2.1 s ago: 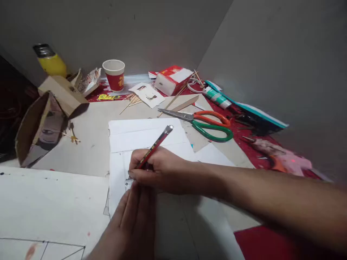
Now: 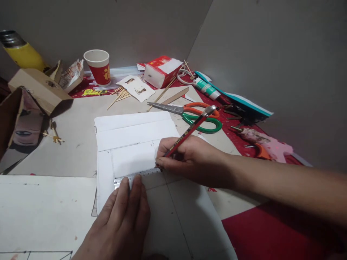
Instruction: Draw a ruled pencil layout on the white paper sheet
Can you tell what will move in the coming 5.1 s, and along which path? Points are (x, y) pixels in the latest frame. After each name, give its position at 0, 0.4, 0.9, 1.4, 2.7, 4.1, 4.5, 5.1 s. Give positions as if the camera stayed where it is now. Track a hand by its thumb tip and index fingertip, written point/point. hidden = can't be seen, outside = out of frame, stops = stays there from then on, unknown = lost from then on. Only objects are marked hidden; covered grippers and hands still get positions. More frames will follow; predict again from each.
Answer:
red and black pencil: (188, 134) (197, 134) (209, 165) (239, 229) hidden hidden (298, 251) outside
clear plastic ruler: (144, 174) (145, 174) (153, 182) (164, 197) hidden hidden (175, 184) (259, 152)
white paper sheet with pencil layout: (152, 182) (152, 182) (152, 182) (152, 182) (79, 221) (150, 169) (166, 184) (179, 187)
left hand: (154, 249)/(146, 193) (154, 247)/(146, 191) (149, 241)/(147, 199) (149, 247)/(150, 216) unknown
right hand: (159, 162)/(165, 167) (165, 160)/(171, 166) (194, 171)/(181, 166) (206, 202)/(192, 194) unknown

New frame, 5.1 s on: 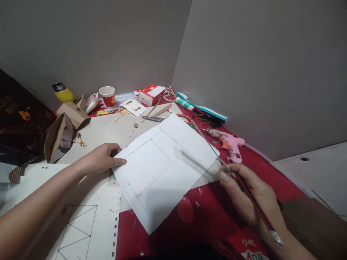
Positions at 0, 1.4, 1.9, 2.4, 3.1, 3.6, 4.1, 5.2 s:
red and black pencil: (254, 202) (197, 166) (198, 169) (196, 168) (197, 169) (196, 168) (196, 170) (197, 172)
clear plastic ruler: (205, 141) (156, 165) stops
white paper sheet with pencil layout: (163, 168) (148, 147) stops
left hand: (128, 162)/(122, 157) (154, 206)/(148, 181) unknown
right hand: (216, 170)/(221, 174) (182, 160)/(175, 156) (183, 162)/(173, 160) (183, 160)/(173, 159) (183, 161)/(173, 159) (183, 159)/(173, 160) (184, 161)/(173, 160) (185, 162)/(172, 159)

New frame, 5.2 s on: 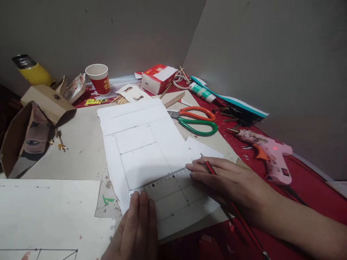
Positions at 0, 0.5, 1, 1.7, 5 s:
red and black pencil: (233, 206) (209, 169) (209, 166) (211, 169) (288, 255)
clear plastic ruler: (162, 182) (161, 182) (165, 181) (162, 180) (187, 228)
right hand: (207, 181)/(188, 177) (202, 182)/(190, 181) (209, 180)/(191, 179) (205, 182)/(188, 179) (273, 259)/(242, 251)

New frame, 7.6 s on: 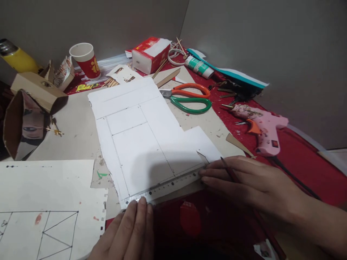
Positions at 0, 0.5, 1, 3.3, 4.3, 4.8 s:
red and black pencil: hidden (253, 203) hidden outside hidden hidden
clear plastic ruler: (165, 188) (164, 185) (165, 185) (334, 152) hidden hidden
white paper sheet with pencil layout: (142, 139) (142, 139) (142, 139) (140, 135) (161, 167) (162, 170)

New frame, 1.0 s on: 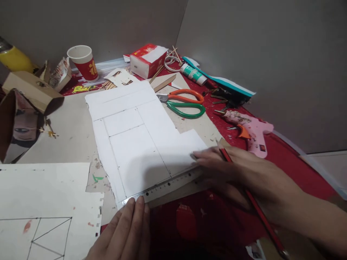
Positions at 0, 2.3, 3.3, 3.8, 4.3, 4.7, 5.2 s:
red and black pencil: hidden outside hidden hidden (287, 234) (167, 210) (157, 174)
clear plastic ruler: (162, 188) (313, 156) hidden hidden (190, 184) (87, 227) (97, 201)
white paper sheet with pencil layout: (137, 140) (137, 138) (158, 170) (160, 171) (160, 169) (175, 164) (175, 164)
left hand: (139, 233)/(148, 209) (92, 105)/(93, 105) (97, 92)/(99, 91) (88, 168)/(73, 168) (78, 146)/(81, 147) (87, 189)/(76, 151) (95, 179)/(83, 152)

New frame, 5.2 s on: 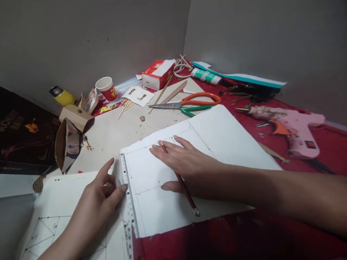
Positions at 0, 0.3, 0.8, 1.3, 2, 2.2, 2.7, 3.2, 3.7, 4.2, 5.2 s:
red and black pencil: (179, 178) (180, 179) (181, 180) (180, 179) (181, 180) (180, 180) (181, 180) (192, 179) (157, 152) (152, 154) (152, 153)
left hand: (125, 182)/(113, 160) (123, 189)/(123, 169) (128, 187)/(130, 165) (129, 185)/(133, 163) (129, 183)/(133, 166) (128, 184)/(132, 165) (128, 183)/(131, 166) stops
right hand: (162, 188)/(149, 152) (164, 185)/(150, 154) (164, 185)/(151, 153) (165, 186)/(152, 155) (165, 186)/(153, 155) (164, 185)/(152, 155) (165, 183)/(151, 156) (164, 176)/(152, 149) (130, 163)/(130, 161) (130, 160)/(130, 163) (131, 164)/(134, 166)

